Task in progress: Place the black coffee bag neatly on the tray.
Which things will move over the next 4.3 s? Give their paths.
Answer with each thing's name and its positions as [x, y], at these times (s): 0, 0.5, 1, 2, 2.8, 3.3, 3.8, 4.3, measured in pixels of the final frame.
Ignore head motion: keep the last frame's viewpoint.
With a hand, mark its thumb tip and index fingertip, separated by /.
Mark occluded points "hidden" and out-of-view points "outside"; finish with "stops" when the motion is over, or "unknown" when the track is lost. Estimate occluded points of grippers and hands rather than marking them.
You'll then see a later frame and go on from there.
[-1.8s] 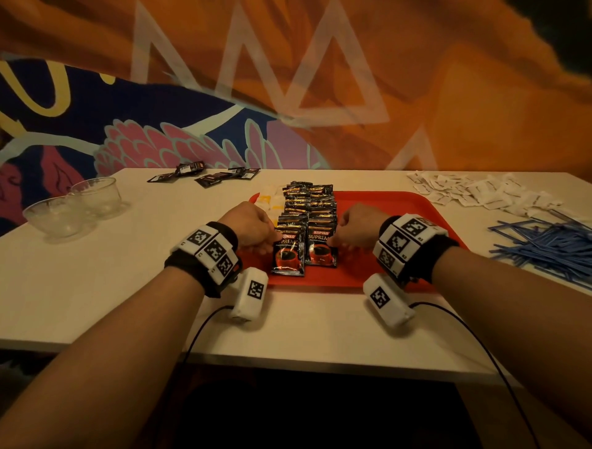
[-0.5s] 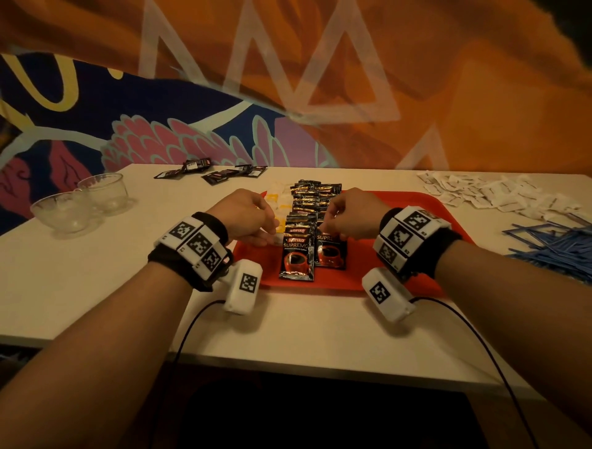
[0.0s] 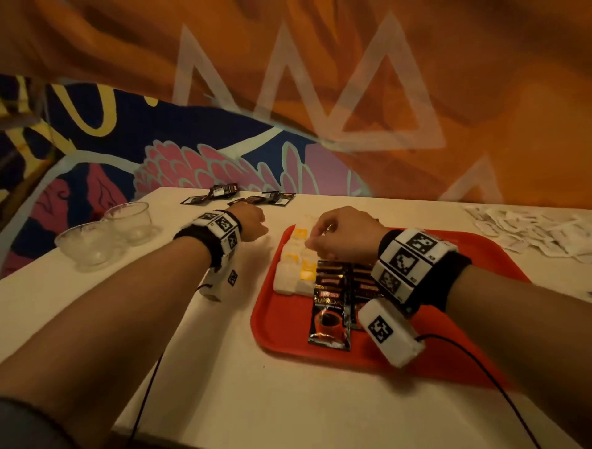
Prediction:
bunch of black coffee sachets: [231, 193] [238, 193] [253, 197] [240, 225] [257, 181] [331, 189] [361, 172] [356, 215]
left hand: [270, 223]/[263, 214] [236, 205]/[219, 183] [246, 203]/[243, 195] [227, 224]/[234, 218] [257, 211]/[272, 194] [342, 235]/[357, 216] [367, 174]/[379, 168] [360, 213]/[370, 194]
right hand: [302, 240]/[309, 242] [288, 213]/[292, 219] [292, 210]/[295, 215] [308, 225]/[308, 228] [270, 221]/[279, 210] [332, 195]/[343, 182] [368, 189]/[376, 130] [340, 257]/[325, 188]

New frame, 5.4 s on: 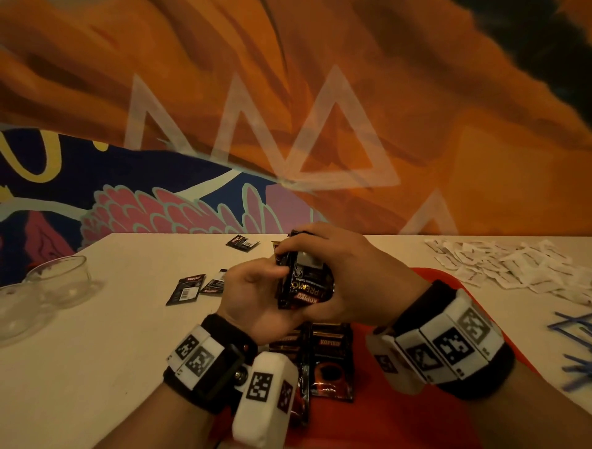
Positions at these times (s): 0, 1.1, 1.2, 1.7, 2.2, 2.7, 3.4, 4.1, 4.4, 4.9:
bunch of black coffee sachets: [303, 276] [303, 277] [304, 275] [310, 275] [311, 276] [303, 279] [281, 261] [263, 242] [262, 242] [247, 265]
black coffee sachet: hidden hidden hidden hidden hidden hidden [319, 234] [299, 262] [296, 273] [333, 372]
left hand: [298, 270]/[320, 248] [266, 227]/[322, 236] [273, 231]/[324, 238] [309, 247]/[340, 246] [313, 250]/[340, 248] [319, 277]/[332, 259] [298, 244]/[306, 238] [291, 233]/[289, 223] [289, 233]/[288, 232] [268, 238]/[267, 240]
right hand: [297, 313]/[274, 249] [297, 320]/[277, 249] [294, 316]/[280, 244] [296, 307]/[288, 253] [299, 312]/[281, 244] [292, 335]/[272, 227] [322, 236]/[321, 226] [306, 257]/[306, 256] [301, 269]/[304, 270] [350, 351]/[356, 343]

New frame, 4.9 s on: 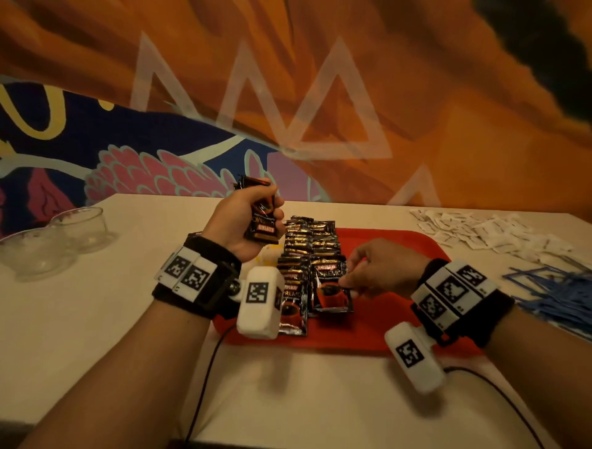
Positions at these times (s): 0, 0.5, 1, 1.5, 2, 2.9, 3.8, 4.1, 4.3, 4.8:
bunch of black coffee sachets: [260, 211] [250, 237] [271, 251] [263, 232] [263, 231] [255, 236] [252, 247] [266, 247] [257, 241] [271, 230]
black coffee sachet: [330, 284] [325, 313] [330, 321] stops
black coffee sachet: hidden hidden hidden [300, 242] [310, 228] [289, 296] [288, 317] stops
black coffee sachet: hidden hidden hidden hidden hidden hidden hidden [287, 249] [307, 226] [318, 252]
left hand: [278, 189]/[278, 190] [271, 211]/[269, 217] [277, 239]/[289, 240] [297, 224]/[300, 231] [288, 243]/[287, 231] [277, 251]/[271, 247] [257, 241]/[266, 242] [291, 245]/[296, 240] [288, 231]/[293, 236] [302, 230]/[300, 225]
right hand: [341, 284]/[347, 278] [338, 303]/[343, 300] [342, 280]/[350, 273] [303, 253]/[308, 245] [326, 221]/[326, 214] [295, 303]/[303, 304] [294, 284]/[314, 287] [289, 243]/[297, 228] [318, 233]/[316, 223] [316, 260]/[323, 254]

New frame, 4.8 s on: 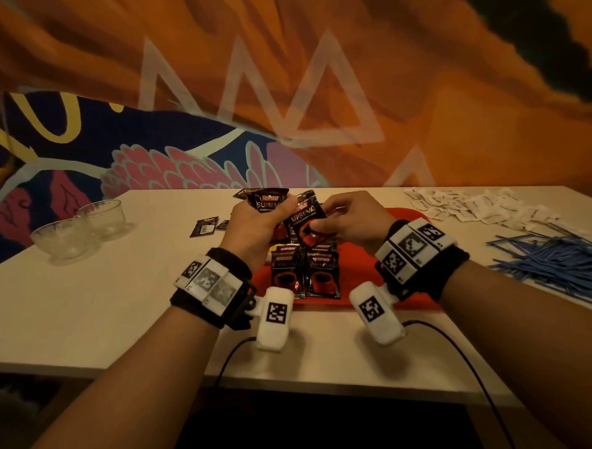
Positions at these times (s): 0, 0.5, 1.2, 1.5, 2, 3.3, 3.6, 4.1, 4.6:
bunch of black coffee sachets: [267, 204] [255, 205] [259, 238] [258, 239] [260, 220] [257, 219] [226, 218] [226, 223] [233, 231]
black coffee sachet: [308, 220] [324, 269] [322, 277] stops
black coffee sachet: hidden hidden hidden hidden [281, 233] [306, 233] [278, 237] [253, 245] [261, 257]
left hand: [294, 202]/[293, 199] [272, 206]/[275, 207] [272, 253]/[272, 247] [269, 248]/[268, 245] [285, 222]/[287, 218] [257, 191]/[268, 198] [242, 195]/[248, 204] [242, 240]/[238, 237] [244, 248]/[239, 244]
right hand: [308, 229]/[313, 223] [335, 271]/[336, 266] [331, 273]/[341, 276] [335, 273]/[342, 272] [287, 234]/[298, 229] [312, 238]/[320, 232] [286, 240]/[292, 235] [272, 232]/[278, 232] [279, 237]/[287, 236]

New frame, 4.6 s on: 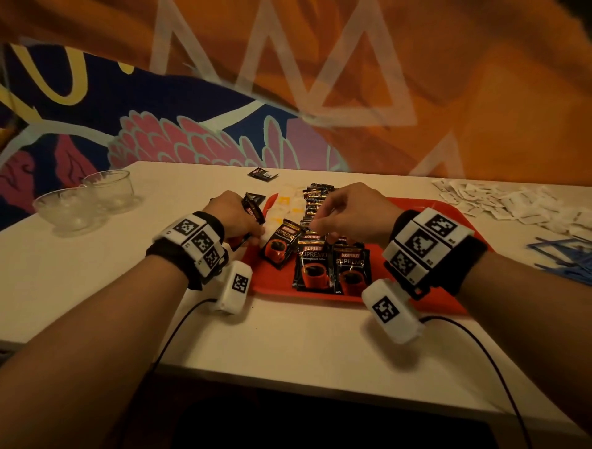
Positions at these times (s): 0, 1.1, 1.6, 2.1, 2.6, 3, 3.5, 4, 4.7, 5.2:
bunch of black coffee sachets: [253, 213] [270, 246] [273, 246] [272, 224] [272, 201] [266, 176] [260, 177] [254, 197] [251, 221] [255, 223]
black coffee sachet: hidden hidden hidden hidden hidden [299, 192] [300, 200] [297, 197] [274, 247] [278, 245]
left hand: [264, 232]/[257, 228] [264, 258]/[286, 238] [266, 256]/[287, 236] [277, 251]/[279, 233] [275, 209]/[280, 212] [294, 179]/[296, 174] [292, 176]/[294, 171] [271, 161]/[277, 176] [266, 240]/[259, 234] [267, 238]/[257, 236]
right hand: [306, 224]/[315, 224] [317, 234]/[326, 231] [319, 238]/[328, 237] [317, 241]/[326, 239] [318, 239]/[326, 237] [295, 206]/[311, 205] [299, 209]/[303, 201] [297, 209]/[300, 204] [314, 223]/[315, 222] [318, 233]/[319, 232]

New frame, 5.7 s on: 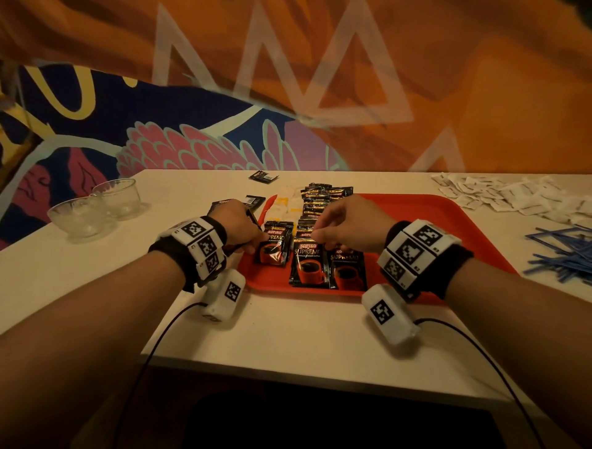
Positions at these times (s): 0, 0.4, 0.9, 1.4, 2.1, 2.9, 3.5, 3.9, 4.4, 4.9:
black coffee sachet: hidden [236, 230] [279, 191] [275, 194] [269, 258] [271, 255] [274, 234] stops
small bunch of black coffee sachets: [240, 203] [240, 203] [240, 203] [240, 203] [240, 203] [240, 203] [256, 189] [265, 177] [264, 174] [218, 213]
left hand: [268, 237]/[258, 239] [252, 207]/[249, 213] [279, 165]/[287, 170] [266, 188]/[267, 186] [269, 246]/[258, 233] [270, 270]/[277, 232] [244, 205]/[235, 203] [255, 199]/[253, 178] [251, 197]/[258, 185] [211, 231]/[217, 219]
right hand: [310, 234]/[313, 232] [308, 229]/[312, 229] [282, 210]/[289, 203] [280, 212]/[286, 208] [302, 231]/[307, 231] [302, 237]/[309, 235] [306, 212]/[311, 214] [311, 193]/[315, 196] [317, 196]/[321, 199] [283, 199]/[288, 203]

